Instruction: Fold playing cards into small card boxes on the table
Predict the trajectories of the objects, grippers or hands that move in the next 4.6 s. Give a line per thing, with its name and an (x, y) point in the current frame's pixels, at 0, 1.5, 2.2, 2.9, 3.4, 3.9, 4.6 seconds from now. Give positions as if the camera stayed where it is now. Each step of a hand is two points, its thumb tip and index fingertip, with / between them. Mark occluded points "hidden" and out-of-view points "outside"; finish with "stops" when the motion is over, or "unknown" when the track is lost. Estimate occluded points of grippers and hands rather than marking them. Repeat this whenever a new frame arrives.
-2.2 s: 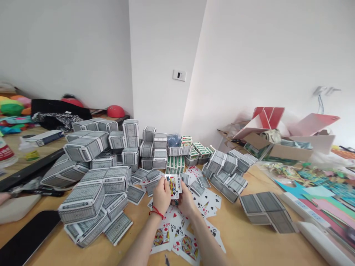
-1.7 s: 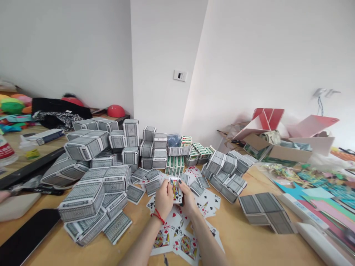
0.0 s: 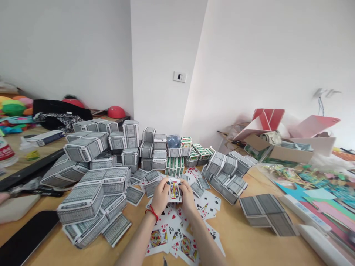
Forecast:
face card with grey back, folded into a box piece: (174, 190) (168, 194) (174, 184) (172, 188) (174, 188) (173, 185) (167, 190)
left hand: (169, 185)/(173, 183) (170, 184)/(165, 190) (168, 181)/(168, 184) (168, 183)/(169, 188) (171, 183)/(171, 189) (168, 183)/(166, 190) (164, 181)/(162, 184)
right hand: (179, 186)/(178, 182) (174, 185)/(172, 190) (178, 183)/(179, 185) (175, 183)/(173, 188) (178, 183)/(177, 188) (177, 183)/(175, 187) (171, 187)/(171, 193)

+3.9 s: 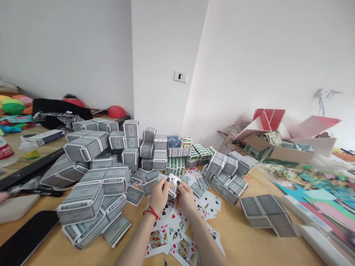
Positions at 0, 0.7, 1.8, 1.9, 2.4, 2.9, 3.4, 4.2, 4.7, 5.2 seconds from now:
left hand: (168, 183)/(167, 190) (165, 181)/(163, 184) (169, 182)/(169, 182) (169, 182)/(169, 181) (170, 185)/(170, 184) (169, 185)/(171, 187) (169, 186)/(173, 188) (165, 180)/(165, 186) (167, 182)/(169, 175) (167, 182)/(171, 178)
right hand: (178, 183)/(176, 187) (171, 187)/(172, 194) (178, 188)/(175, 182) (177, 186)/(176, 184) (179, 189)/(176, 183) (178, 187)/(176, 185) (173, 185)/(172, 189) (175, 183)/(174, 187) (173, 186)/(175, 182) (178, 182)/(174, 186)

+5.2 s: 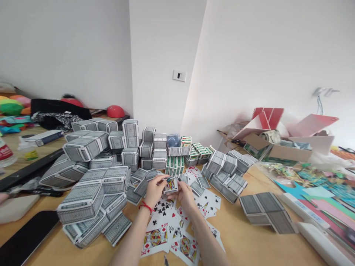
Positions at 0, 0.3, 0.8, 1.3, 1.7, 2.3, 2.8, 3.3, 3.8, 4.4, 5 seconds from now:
left hand: (166, 181)/(170, 178) (169, 181)/(171, 177) (170, 181)/(170, 177) (171, 187)/(172, 186) (171, 193)/(172, 191) (168, 192)/(174, 177) (167, 193)/(175, 176) (169, 191)/(176, 175) (171, 192)/(178, 177) (169, 179)/(169, 178) (172, 183)/(171, 179)
right hand: (178, 181)/(174, 185) (177, 180)/(170, 182) (179, 179)/(171, 181) (181, 179)/(179, 177) (178, 181)/(176, 177) (178, 181)/(176, 177) (176, 181)/(177, 177) (175, 182)/(175, 178) (174, 183)/(172, 180) (171, 188)/(176, 174) (174, 183)/(176, 178)

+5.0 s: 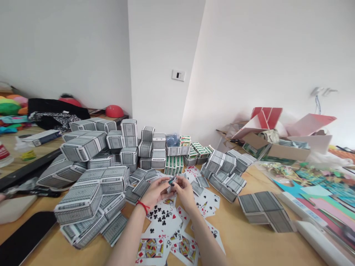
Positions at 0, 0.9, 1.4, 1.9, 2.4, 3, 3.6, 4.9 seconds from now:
left hand: (171, 183)/(170, 179) (176, 189)/(175, 177) (177, 191)/(175, 178) (176, 191)/(175, 177) (175, 189)/(173, 175) (174, 192)/(175, 178) (173, 193)/(176, 179) (170, 194)/(175, 179)
right hand: (173, 183)/(175, 177) (179, 183)/(178, 176) (179, 184)/(179, 176) (178, 185)/(176, 176) (178, 181)/(174, 178) (177, 181)/(175, 188) (179, 180)/(174, 186) (177, 184)/(177, 193)

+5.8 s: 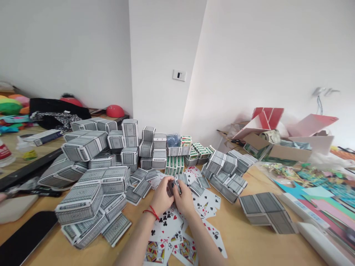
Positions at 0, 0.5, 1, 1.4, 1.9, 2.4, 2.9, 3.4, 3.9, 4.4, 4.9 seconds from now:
face card with grey back, folded into a box piece: (174, 188) (172, 189) (171, 189) (171, 187) (173, 189) (172, 189) (175, 189) (178, 190) (174, 191) (176, 190) (183, 178)
left hand: (174, 192)/(175, 180) (171, 183)/(174, 183) (171, 182)/(173, 181) (165, 180)/(167, 181) (169, 182)/(169, 189) (168, 181)/(169, 188) (173, 182)/(172, 189) (176, 184)/(176, 189) (169, 182)/(170, 189) (170, 181)/(173, 188) (163, 177)/(166, 178)
right hand: (175, 187)/(173, 187) (175, 188)/(171, 188) (174, 189)/(171, 192) (170, 187)/(172, 189) (177, 182)/(174, 190) (176, 182)/(174, 188) (178, 181)/(177, 188) (179, 180)/(179, 184) (176, 183)/(178, 193) (177, 182)/(177, 186) (186, 179)/(187, 184)

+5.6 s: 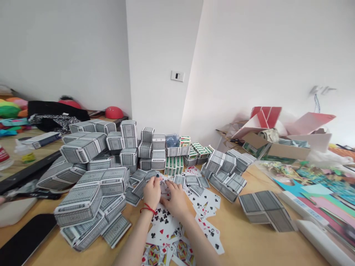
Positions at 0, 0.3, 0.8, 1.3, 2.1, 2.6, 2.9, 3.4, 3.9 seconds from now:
left hand: (157, 178)/(162, 181) (160, 179)/(164, 183) (161, 178)/(165, 182) (168, 189)/(167, 179) (159, 186)/(161, 181) (161, 184)/(165, 181) (165, 185)/(167, 181) (157, 180)/(160, 175) (159, 181)/(163, 177)
right hand: (163, 199)/(165, 182) (165, 196)/(165, 184) (169, 190)/(165, 191) (174, 190)/(173, 181) (164, 197)/(168, 182) (168, 193)/(165, 186) (164, 199)/(164, 182) (163, 199)/(166, 189) (165, 195)/(168, 186)

